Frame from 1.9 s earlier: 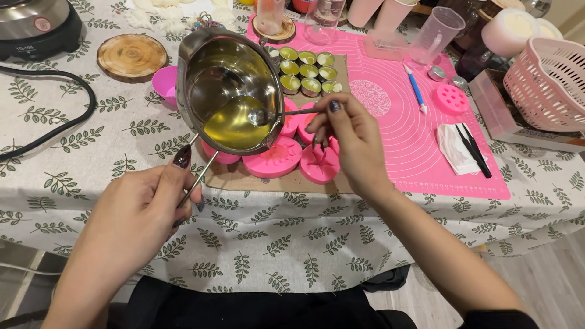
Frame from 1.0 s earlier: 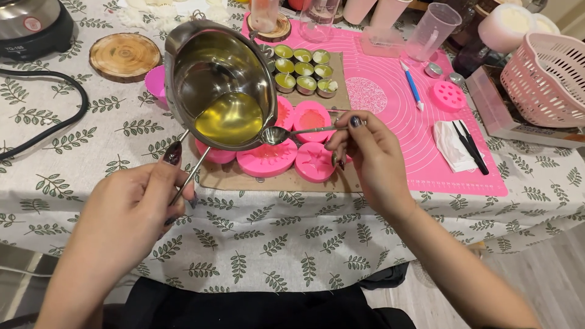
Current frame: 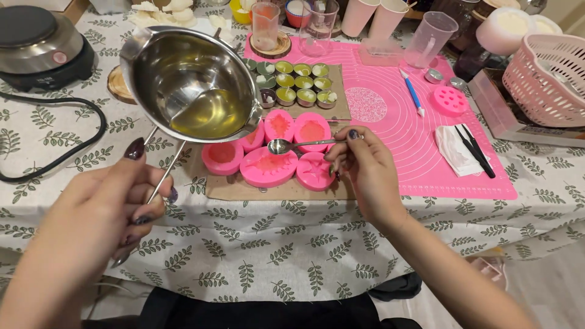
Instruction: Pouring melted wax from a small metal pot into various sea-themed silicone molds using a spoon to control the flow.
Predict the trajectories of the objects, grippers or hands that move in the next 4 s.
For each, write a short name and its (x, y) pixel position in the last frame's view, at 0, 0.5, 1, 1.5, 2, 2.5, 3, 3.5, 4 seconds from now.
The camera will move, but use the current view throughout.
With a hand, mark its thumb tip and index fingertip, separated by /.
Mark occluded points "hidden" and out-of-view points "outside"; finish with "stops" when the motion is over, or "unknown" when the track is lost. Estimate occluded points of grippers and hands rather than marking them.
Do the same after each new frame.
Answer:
small steel melting pot: (190, 85) (173, 97) (184, 103) (193, 105) (187, 119) (186, 139) (188, 147) (187, 154) (188, 164)
long metal spoon: (304, 143) (301, 114) (259, 100) (249, 123) (269, 131) (288, 145) (304, 168) (292, 156) (299, 174)
left hand: (138, 165)/(159, 193) (135, 185)/(159, 205) (154, 188)/(172, 206) (160, 190)/(175, 209) (155, 194)/(182, 231) (152, 219)/(184, 247) (151, 229)/(185, 252) (150, 236)/(185, 256) (148, 241)/(182, 265)
right hand: (355, 135)/(340, 138) (349, 105)/(334, 111) (300, 87)/(284, 92) (284, 101)/(271, 110) (317, 115)/(304, 118) (343, 129)/(329, 133) (348, 156)/(330, 158) (335, 142)/(319, 147) (350, 156)/(333, 163)

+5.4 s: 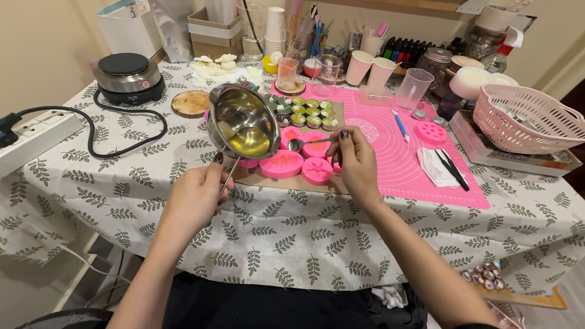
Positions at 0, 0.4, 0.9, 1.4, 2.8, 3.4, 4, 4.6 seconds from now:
small steel melting pot: (243, 122) (244, 128) (240, 131) (236, 131) (234, 132) (242, 129) (273, 122) (275, 122)
long metal spoon: (313, 142) (287, 137) (289, 144) (305, 153) (307, 153) (312, 156) (313, 136) (330, 149)
left hand: (217, 164)/(229, 190) (219, 166)/(227, 197) (215, 169)/(225, 200) (211, 172)/(223, 199) (209, 171)/(222, 197) (211, 169)/(225, 194) (237, 158)/(247, 186) (243, 158)/(250, 186)
right hand: (344, 134)/(333, 139) (313, 127)/(302, 130) (322, 134)/(313, 135) (336, 142)/(326, 146) (339, 140)/(329, 146) (347, 147)/(337, 149) (334, 125)/(324, 130) (367, 142)/(357, 144)

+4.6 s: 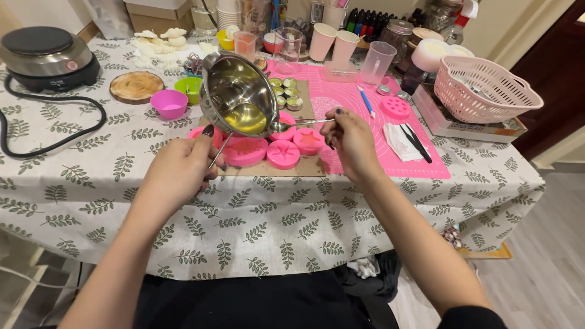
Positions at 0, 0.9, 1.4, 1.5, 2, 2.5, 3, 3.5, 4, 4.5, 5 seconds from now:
long metal spoon: (302, 123) (310, 137) (284, 120) (282, 122) (298, 128) (307, 141) (300, 115) (282, 123) (307, 135) (313, 129) (284, 123)
right hand: (340, 114)/(330, 117) (348, 125)/(336, 131) (313, 110)/(303, 113) (314, 112)/(305, 115) (337, 117)/(327, 121) (339, 135)/(328, 139) (341, 106)/(330, 109) (318, 113)/(308, 116) (346, 123)/(336, 127) (348, 120)/(336, 125) (316, 111)/(306, 116)

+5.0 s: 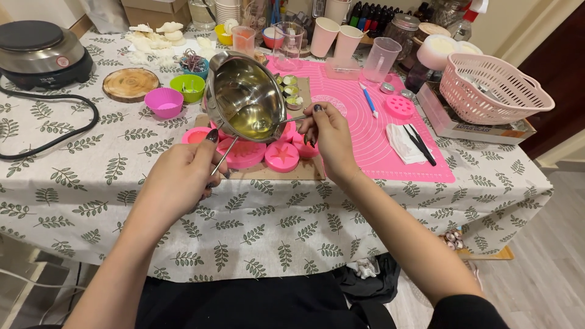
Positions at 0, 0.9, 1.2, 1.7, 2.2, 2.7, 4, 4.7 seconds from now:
small steel melting pot: (246, 97) (246, 96) (249, 97) (241, 91) (232, 81) (176, 52) hidden (314, 32)
long metal spoon: (285, 121) (314, 139) (310, 132) (312, 129) (278, 97) (243, 43) hidden hidden
black tweezers: (420, 145) (420, 145) (420, 145) (420, 145) (420, 145) (420, 145) (417, 136) (367, 115)
left hand: (210, 142)/(221, 174) (210, 141)/(219, 172) (209, 141)/(220, 172) (203, 134)/(216, 166) (193, 129)/(208, 157) (137, 110)/(163, 130) unknown
right hand: (318, 109)/(307, 113) (346, 138)/(336, 139) (347, 125)/(336, 128) (355, 125)/(345, 127) (291, 95)/(279, 86) (263, 34)/(248, 40) (419, 128)/(426, 125) (378, 119)/(388, 108)

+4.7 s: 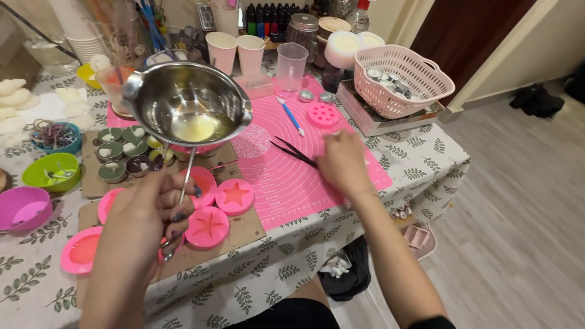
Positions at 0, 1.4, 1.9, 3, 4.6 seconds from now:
small steel melting pot: (187, 104) (89, 145) outside outside hidden
white tissue: hidden (188, 127) (137, 145) (194, 150) (326, 131)
left hand: (165, 173)/(188, 191) (87, 227)/(132, 244) (4, 262)/(73, 271) outside outside
right hand: (312, 160)/(320, 143) (187, 126)/(182, 135) (126, 150)/(122, 163) (163, 152)/(166, 161) (327, 134)/(323, 127)

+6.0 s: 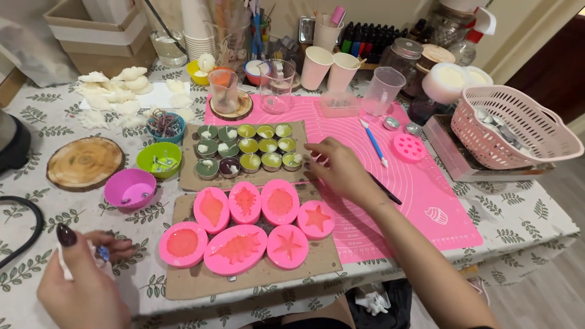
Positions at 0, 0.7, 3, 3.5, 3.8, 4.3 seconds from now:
small steel melting pot: hidden hidden hidden (49, 113) (137, 111) (227, 117)
long metal spoon: hidden hidden hidden (243, 76) (239, 63) (260, 130)
white tissue: (84, 258) (83, 247) (60, 270) stops
right hand: (310, 165)/(307, 147) (301, 163)/(298, 154) (258, 147)/(260, 135) (244, 57)/(243, 65) (284, 40)/(271, 48) (283, 110)/(276, 116)

